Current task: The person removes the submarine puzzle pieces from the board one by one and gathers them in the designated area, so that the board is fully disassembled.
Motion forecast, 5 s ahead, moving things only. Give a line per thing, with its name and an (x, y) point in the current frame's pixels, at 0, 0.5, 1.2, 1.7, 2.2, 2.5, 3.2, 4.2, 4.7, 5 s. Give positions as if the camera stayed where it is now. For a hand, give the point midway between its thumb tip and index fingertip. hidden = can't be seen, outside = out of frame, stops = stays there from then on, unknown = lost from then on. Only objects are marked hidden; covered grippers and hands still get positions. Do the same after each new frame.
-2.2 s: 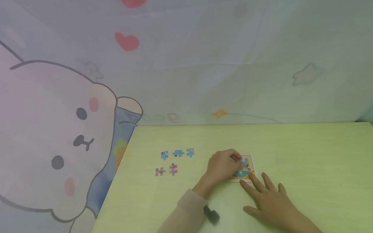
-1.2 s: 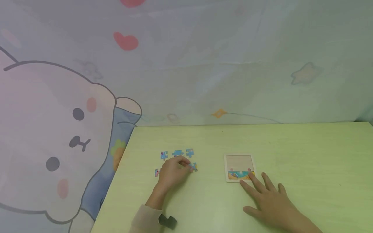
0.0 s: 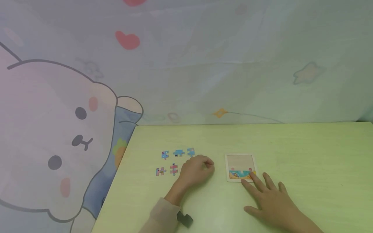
orange and blue corner puzzle piece: (234, 174) (234, 174) (234, 174) (234, 174) (234, 174) (234, 174) (235, 174) (218, 178) (184, 183) (165, 188)
left hand: (209, 163) (227, 168) (231, 168) (231, 169) (231, 169) (229, 171) (229, 171) (212, 171) (180, 176) (163, 180)

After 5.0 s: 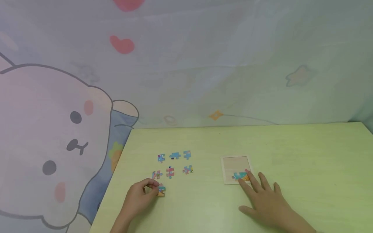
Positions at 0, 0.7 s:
orange and blue corner puzzle piece: (161, 191) (152, 192)
left hand: (159, 183) (152, 181)

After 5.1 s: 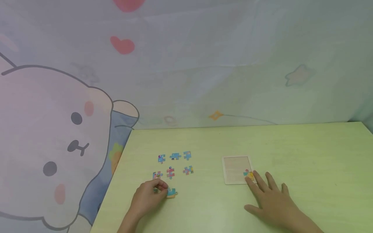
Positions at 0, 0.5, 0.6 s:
left hand: (168, 185) (168, 180) (174, 179)

